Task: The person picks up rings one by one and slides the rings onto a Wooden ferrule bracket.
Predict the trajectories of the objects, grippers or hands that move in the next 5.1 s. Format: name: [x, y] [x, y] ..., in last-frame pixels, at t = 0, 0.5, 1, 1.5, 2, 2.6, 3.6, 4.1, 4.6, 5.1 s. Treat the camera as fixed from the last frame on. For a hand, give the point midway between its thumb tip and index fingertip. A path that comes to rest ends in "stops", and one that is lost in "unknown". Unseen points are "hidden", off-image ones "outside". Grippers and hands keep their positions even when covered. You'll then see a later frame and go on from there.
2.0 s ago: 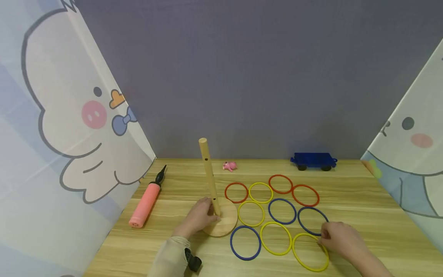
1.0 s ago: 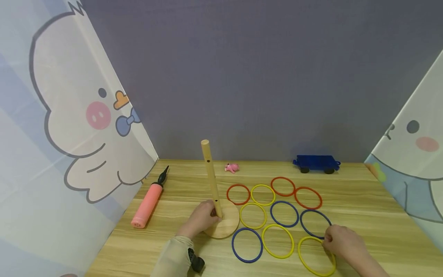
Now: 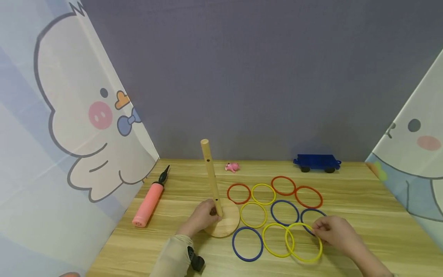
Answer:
yellow plastic ring: [304, 242] [293, 229] [284, 220] [276, 211] [270, 205] [261, 197] [241, 175] [231, 164] [225, 155] [218, 151]
right hand: [317, 238] [307, 224] [298, 216] [290, 207] [285, 199] [276, 192] [257, 167] [249, 156] [243, 146] [235, 142]

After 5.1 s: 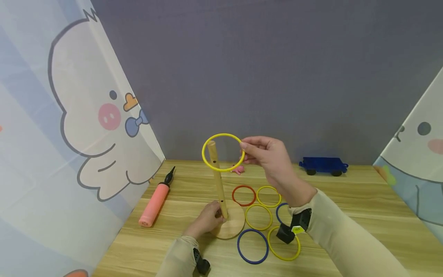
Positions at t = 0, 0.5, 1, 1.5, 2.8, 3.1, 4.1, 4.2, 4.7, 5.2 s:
yellow plastic ring: [224, 152] [220, 155] [222, 169] [226, 179] [228, 201] [228, 202] [230, 206] [230, 206] [231, 209] [230, 213]
left hand: [225, 223] [225, 223] [224, 223] [224, 223] [225, 222] [225, 222] [223, 222] [224, 222] [220, 221] [215, 225]
right hand: [241, 143] [237, 147] [237, 162] [239, 174] [240, 195] [240, 198] [242, 203] [243, 203] [242, 205] [241, 211]

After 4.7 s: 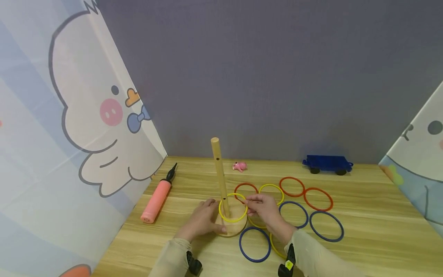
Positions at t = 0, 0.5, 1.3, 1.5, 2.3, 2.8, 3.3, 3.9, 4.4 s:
right hand: [245, 204] [244, 209] [240, 212] [239, 213] [250, 211] [261, 216] [265, 231] [264, 239] [262, 239]

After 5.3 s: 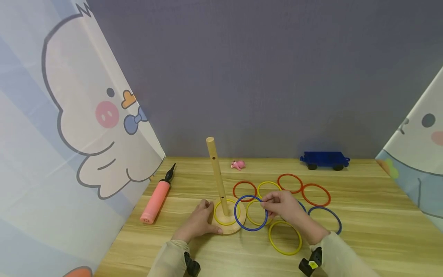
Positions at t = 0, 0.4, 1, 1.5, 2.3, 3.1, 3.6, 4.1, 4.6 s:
blue plastic ring: [251, 213] [250, 204] [249, 197] [246, 191] [242, 182] [235, 166] [228, 159] [220, 151] [219, 151]
right hand: [261, 207] [262, 200] [263, 192] [260, 187] [257, 176] [252, 159] [246, 150] [238, 144] [236, 145]

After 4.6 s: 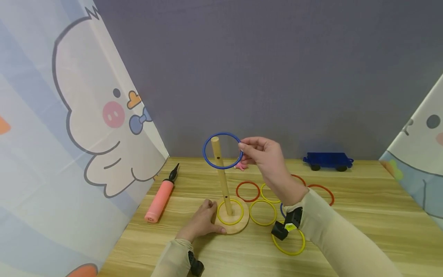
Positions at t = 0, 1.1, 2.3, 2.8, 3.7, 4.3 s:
blue plastic ring: [223, 151] [232, 189] [230, 210] stops
right hand: [240, 144] [244, 186] [240, 208] [245, 208] [277, 213] [300, 230]

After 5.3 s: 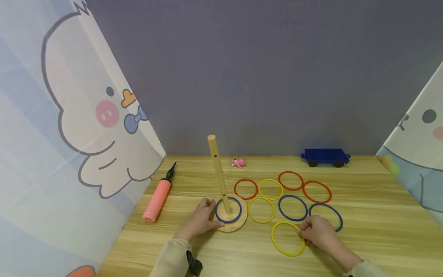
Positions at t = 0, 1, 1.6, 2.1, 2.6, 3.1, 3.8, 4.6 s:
yellow plastic ring: [288, 239] [284, 233] [276, 217] [268, 210] [260, 203] [254, 196] [247, 183] [238, 164]
right hand: [304, 240] [301, 233] [292, 217] [283, 209] [275, 201] [270, 193] [264, 178] [255, 158]

